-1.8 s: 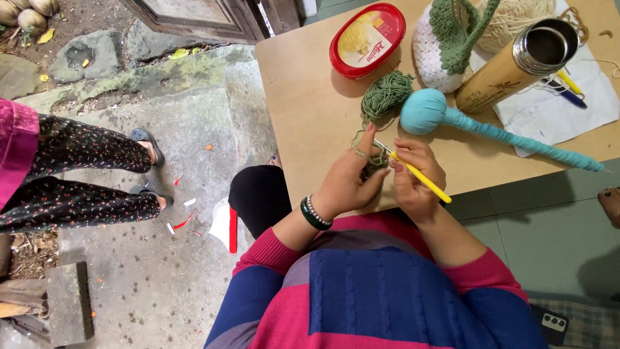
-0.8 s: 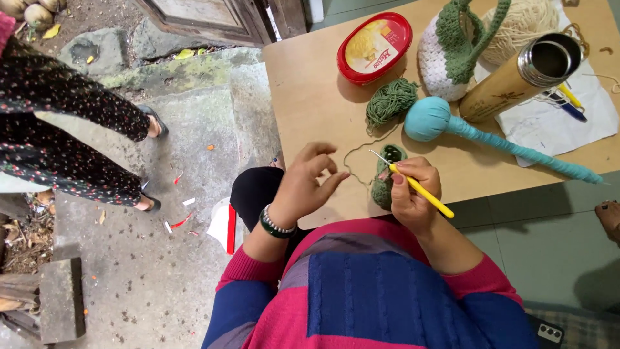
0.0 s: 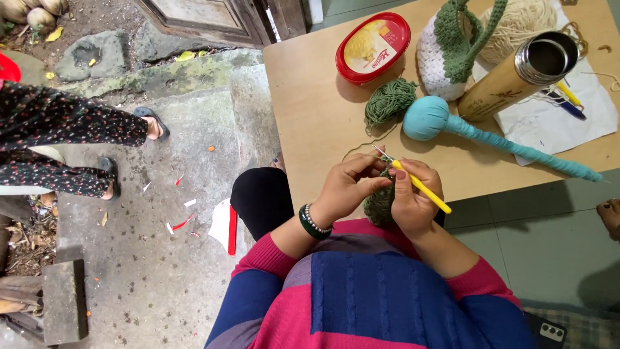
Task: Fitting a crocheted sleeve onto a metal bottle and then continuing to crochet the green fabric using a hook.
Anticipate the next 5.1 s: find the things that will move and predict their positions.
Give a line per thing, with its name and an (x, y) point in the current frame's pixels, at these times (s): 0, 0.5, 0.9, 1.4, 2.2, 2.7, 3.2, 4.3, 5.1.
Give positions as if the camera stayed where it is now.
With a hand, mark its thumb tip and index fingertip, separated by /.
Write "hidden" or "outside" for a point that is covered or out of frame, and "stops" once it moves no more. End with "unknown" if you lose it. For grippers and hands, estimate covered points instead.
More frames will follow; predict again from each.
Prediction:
yellow-handled crochet hook: (413, 180) (417, 187) (419, 189) (423, 182) (430, 180) (401, 175) (396, 179) (399, 172) (381, 159)
left hand: (391, 183)/(384, 150) (389, 187)/(388, 153) (392, 183)/(391, 154) (388, 175)/(385, 162) (378, 166)/(375, 157) (380, 167)/(378, 158) (384, 171)/(382, 162) (381, 171)/(381, 164) (374, 167)/(373, 161)
right hand: (403, 170)/(404, 162) (407, 174)/(411, 169) (410, 177)/(413, 171) (409, 172)/(408, 168) (416, 168)/(414, 168) (390, 165)/(387, 161) (392, 162)/(390, 161) (397, 161)/(391, 157) (384, 159)/(383, 154)

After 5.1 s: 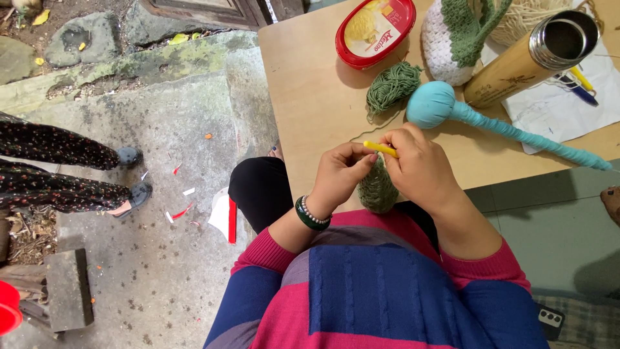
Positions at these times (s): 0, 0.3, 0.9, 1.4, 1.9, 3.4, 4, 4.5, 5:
yellow-handled crochet hook: (384, 149) (411, 145) (429, 172) (422, 174) (412, 177) (423, 177) (428, 192) (432, 167) (433, 160)
left hand: (377, 158)/(376, 152) (374, 157)/(372, 153) (369, 157)/(366, 154) (370, 160)/(367, 157) (388, 171)/(382, 157) (386, 179)/(384, 146) (381, 181)/(383, 148) (379, 182)/(385, 155) (379, 186)/(383, 151)
right hand: (387, 150)/(386, 144) (402, 141)/(394, 133) (404, 161)/(406, 161) (397, 164)/(398, 163) (396, 169)/(396, 160) (411, 167)/(410, 163) (407, 173)/(409, 168) (423, 164)/(422, 162) (423, 157)/(424, 154)

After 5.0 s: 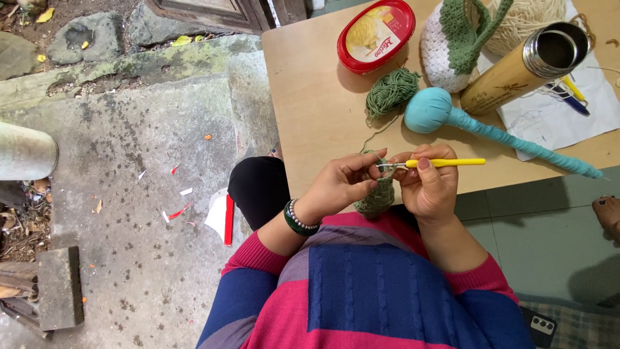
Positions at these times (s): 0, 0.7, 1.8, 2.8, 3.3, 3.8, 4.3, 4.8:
yellow-handled crochet hook: (431, 163) (427, 162) (429, 170) (431, 160) (432, 158) (434, 164) (431, 172) (427, 183)
right hand: (422, 160)/(423, 157) (419, 156)/(418, 154) (420, 163)/(421, 160) (422, 157)/(422, 154) (423, 156)/(421, 154) (419, 161)/(418, 160) (415, 166)/(415, 163) (406, 172)/(407, 171)

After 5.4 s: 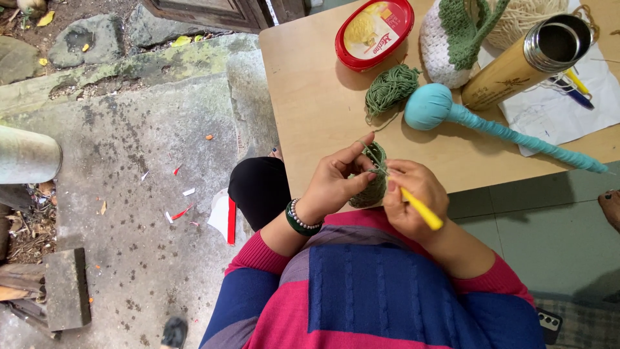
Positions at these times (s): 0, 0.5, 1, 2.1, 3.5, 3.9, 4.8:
yellow-handled crochet hook: (411, 199) (399, 205) (428, 205) (410, 167) (419, 170) (412, 170) (447, 194)
green crocheted sleeve: (371, 182) (372, 197) (374, 196) (380, 148) (379, 189) (380, 150) (378, 206)
left hand: (374, 175)/(370, 137) (371, 181)/(377, 144) (370, 175)/(380, 140) (385, 163)/(376, 147) (388, 180)/(382, 137) (384, 165)/(369, 136) (380, 193)/(392, 163)
right hand: (390, 179)/(389, 175) (385, 193)/(379, 199) (407, 201)/(404, 195) (414, 166)/(409, 159) (414, 163)/(410, 162) (415, 168)/(412, 162) (425, 198)/(424, 192)

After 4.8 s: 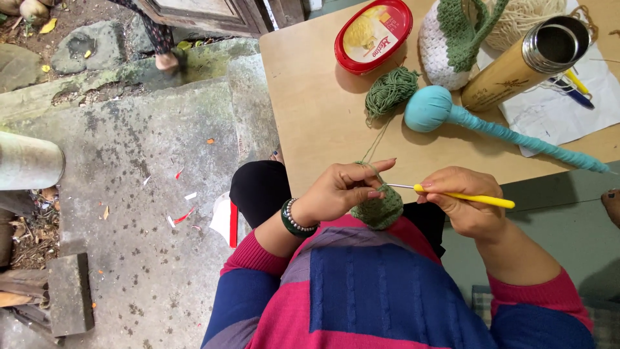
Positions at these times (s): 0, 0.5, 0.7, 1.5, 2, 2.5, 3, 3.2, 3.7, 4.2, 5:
yellow-handled crochet hook: (448, 193) (432, 179) (431, 167) (432, 158) (436, 175) (439, 161) (434, 175) (429, 180) (422, 194) (398, 203) (427, 164)
green crocheted sleeve: (379, 206) (385, 204) (387, 200) (381, 196) (390, 202) (372, 199) (368, 185) (370, 185) (374, 188) (381, 203) (382, 198)
left hand: (380, 193)/(391, 162) (394, 189)/(404, 151) (400, 192)/(401, 139) (384, 183)/(384, 140) (387, 188)/(391, 151) (380, 186)/(383, 154) (374, 180)/(378, 150) (373, 178)/(377, 145) (374, 179)/(376, 144) (374, 189)/(385, 152) (385, 180)/(390, 151)
right hand: (426, 197)/(425, 192) (422, 178)/(418, 174) (421, 161)/(421, 162) (421, 152)/(424, 151) (431, 172)/(433, 168) (422, 163)/(421, 160) (412, 170)/(413, 167) (407, 173)/(410, 169) (397, 180)/(399, 177) (379, 194)/(378, 199) (422, 158)/(417, 157)

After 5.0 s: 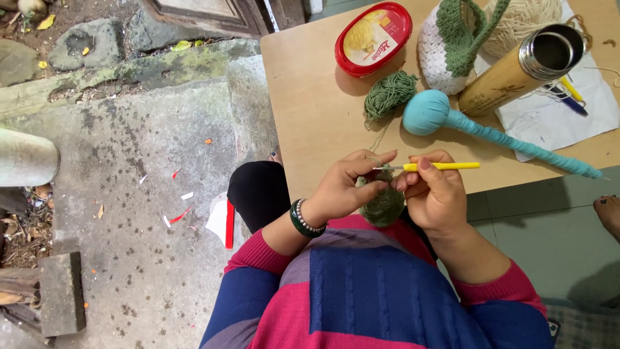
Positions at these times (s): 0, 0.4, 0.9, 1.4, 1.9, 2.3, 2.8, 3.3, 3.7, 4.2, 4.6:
yellow-handled crochet hook: (426, 167) (417, 164) (414, 167) (442, 189) (441, 182) (413, 167) (412, 167) (444, 186) (450, 196) (453, 213) (438, 189)
green crocheted sleeve: (382, 200) (370, 193) (382, 141) (371, 196) (365, 206) (370, 200) (380, 141) (374, 199) (366, 212) stops
left hand: (384, 183)/(390, 154) (389, 177)/(385, 138) (383, 162)/(366, 128) (381, 186)/(379, 147) (382, 190)/(391, 158) (387, 180)/(383, 142) (385, 161)/(369, 133) (382, 182)/(378, 144) (380, 192)/(389, 158) (382, 198)/(396, 168) (394, 195)/(400, 169)
right hand: (421, 161)/(416, 160) (411, 159)/(408, 155) (414, 166)/(409, 160) (423, 189)/(422, 183) (426, 185)/(420, 181) (411, 159)/(406, 160) (413, 165)/(408, 159) (425, 185)/(424, 178) (427, 197)/(425, 192) (428, 213)/(426, 209) (429, 185)/(423, 184)

